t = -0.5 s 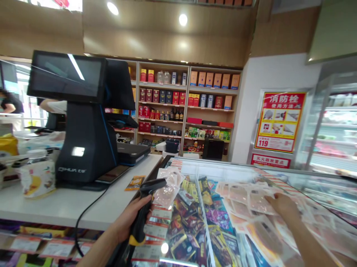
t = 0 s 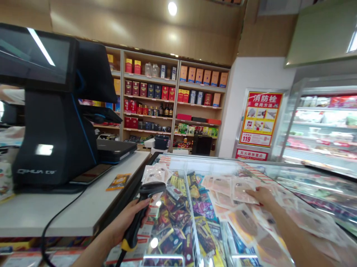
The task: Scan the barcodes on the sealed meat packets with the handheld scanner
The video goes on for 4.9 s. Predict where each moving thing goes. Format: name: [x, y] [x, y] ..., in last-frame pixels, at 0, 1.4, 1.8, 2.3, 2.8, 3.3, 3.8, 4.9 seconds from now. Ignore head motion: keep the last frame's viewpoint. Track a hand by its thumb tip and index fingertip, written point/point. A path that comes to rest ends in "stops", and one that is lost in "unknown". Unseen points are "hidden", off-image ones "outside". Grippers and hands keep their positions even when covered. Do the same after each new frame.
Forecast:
black and yellow handheld barcode scanner: [140, 211] [147, 210] [155, 193] [161, 191] [162, 196] [117, 206] [130, 208] [137, 204]
clear sealed meat packet: [244, 193] [194, 177] [197, 173] [194, 172] [191, 176] [169, 182] [163, 192] [163, 192]
clear sealed meat packet: hidden hidden hidden hidden hidden [206, 183] [209, 182] [199, 174]
left hand: [151, 199]/[148, 209] [158, 197]/[157, 206] [161, 181]/[162, 189] [168, 189]/[165, 198] [168, 189]/[168, 199] [130, 193]/[126, 208] [142, 196]/[136, 211] [147, 193]/[147, 205]
right hand: [248, 189]/[252, 194] [202, 176]/[201, 175] [205, 174]/[204, 174] [202, 175]/[201, 175] [201, 176]/[200, 176] [181, 181]/[181, 182] [205, 177]/[210, 175] [207, 174]/[207, 177]

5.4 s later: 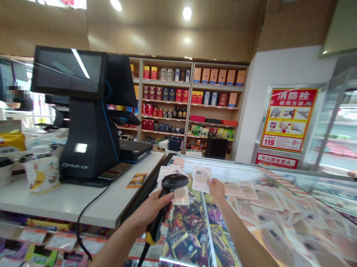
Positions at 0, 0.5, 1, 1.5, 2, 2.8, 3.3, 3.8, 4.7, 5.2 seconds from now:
black and yellow handheld barcode scanner: [165, 202] [147, 203] [153, 206] [161, 205] [159, 206] [166, 200] [161, 197] [162, 199] [159, 207] [157, 211]
clear sealed meat packet: [202, 179] [191, 189] [190, 192] [190, 192] [190, 192] [190, 192] [190, 192] [190, 192] hidden hidden
clear sealed meat packet: [230, 189] [230, 189] [230, 187] [213, 180] [198, 180] [209, 179] [209, 178] [209, 178] [190, 192] [190, 192]
clear sealed meat packet: hidden hidden hidden hidden [232, 187] [232, 187] [232, 187] [232, 187] [227, 188] [223, 187]
left hand: [173, 192]/[171, 201] [158, 190]/[155, 205] [164, 195]/[161, 207] [170, 195]/[167, 205] [169, 195]/[167, 204] [175, 193]/[171, 204] [171, 190]/[167, 200] [171, 192]/[169, 200] [167, 197]/[164, 208] [166, 201]/[162, 212]
right hand: [209, 181]/[208, 184] [195, 186]/[197, 185] [231, 191]/[236, 186] [217, 182]/[217, 182] [202, 182]/[202, 181] [212, 180]/[213, 182] [213, 179]/[213, 180] [212, 180]/[212, 180] [225, 188]/[234, 184] [224, 188]/[228, 187]

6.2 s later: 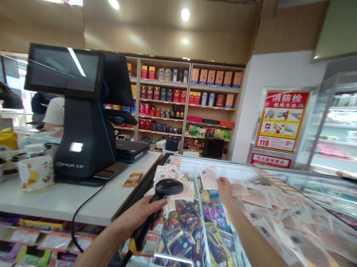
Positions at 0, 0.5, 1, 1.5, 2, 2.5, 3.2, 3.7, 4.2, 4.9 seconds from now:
black and yellow handheld barcode scanner: [157, 208] [159, 205] [160, 203] [156, 198] [168, 193] [228, 195] [275, 212] [245, 211] [236, 205] [271, 200]
clear sealed meat packet: [209, 177] [210, 177] [205, 177] [201, 176] [183, 187] [183, 186] [183, 186] [183, 186] hidden hidden
clear sealed meat packet: hidden hidden hidden hidden hidden hidden [234, 206] [204, 182] [179, 179] [164, 176]
left hand: [167, 199]/[163, 213] [169, 197]/[166, 206] [169, 195]/[166, 204] [167, 190]/[166, 200] [174, 183]/[174, 192] unknown
right hand: [218, 179]/[217, 179] [218, 180]/[218, 180] [214, 180]/[214, 180] [209, 180]/[209, 179] [192, 182]/[191, 179] [229, 184]/[221, 183] [271, 198]/[266, 198] [244, 193]/[235, 197] [235, 187]/[227, 191] [269, 187]/[262, 189]

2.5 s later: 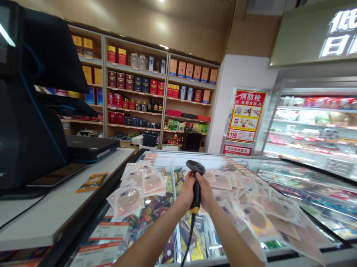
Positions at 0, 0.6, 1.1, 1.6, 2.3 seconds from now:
black and yellow handheld barcode scanner: [196, 185] [233, 195] [208, 198] [201, 194] [231, 185]
clear sealed meat packet: hidden [204, 194] [177, 176] [152, 176] [133, 175]
right hand: [197, 175]/[190, 175] [230, 183]/[227, 183] [209, 182]/[202, 186] [201, 177]/[194, 183] [230, 174]/[225, 176]

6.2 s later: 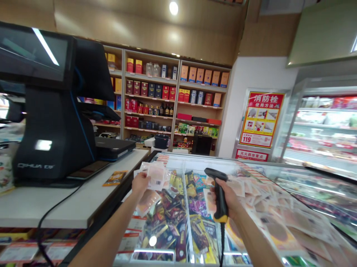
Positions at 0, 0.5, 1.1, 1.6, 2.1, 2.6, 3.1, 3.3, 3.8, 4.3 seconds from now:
black and yellow handheld barcode scanner: [219, 194] [253, 199] [249, 207] [215, 207] [228, 198] [259, 206] [262, 213] [256, 211] [255, 210] [259, 210]
clear sealed meat packet: [211, 200] [211, 200] [212, 191] [184, 181] [155, 181] [165, 190] stops
clear sealed meat packet: hidden hidden hidden hidden [216, 203] [216, 203] [218, 201] [217, 200] [214, 197] [214, 196]
left hand: [149, 175]/[147, 175] [177, 179]/[173, 172] [206, 194]/[203, 191] [181, 181]/[178, 180] [153, 181]/[151, 178] [180, 181]/[173, 171] [218, 209]/[208, 190] [213, 207]/[206, 193] [215, 206]/[206, 191] [214, 202]/[205, 189]
right hand: [217, 180]/[214, 184] [248, 187]/[246, 190] [244, 193]/[241, 197] [213, 191]/[207, 196] [224, 184]/[221, 187] [254, 193]/[251, 196] [257, 198]/[254, 201] [252, 197]/[249, 199] [250, 195]/[247, 197] [253, 196]/[250, 199]

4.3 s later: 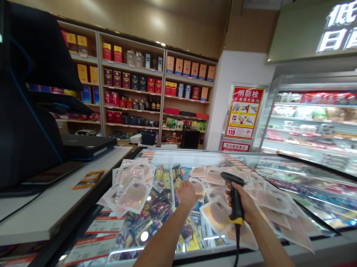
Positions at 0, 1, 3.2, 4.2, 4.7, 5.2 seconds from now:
black and yellow handheld barcode scanner: [235, 197] [196, 192] [197, 193] [254, 196] [211, 200] [202, 199]
clear sealed meat packet: [196, 188] [151, 174] hidden hidden hidden hidden
clear sealed meat packet: hidden hidden [166, 173] [155, 174] [155, 174] hidden
clear sealed meat packet: hidden hidden hidden [219, 206] [189, 189] [165, 176]
left hand: [197, 193]/[189, 182] [150, 176]/[148, 174] [162, 173]/[160, 172] [217, 216]/[210, 203] unknown
right hand: [231, 184]/[229, 187] [192, 177]/[189, 182] [195, 177]/[191, 183] [249, 184]/[247, 187] [209, 184]/[204, 189] [199, 183]/[195, 189]

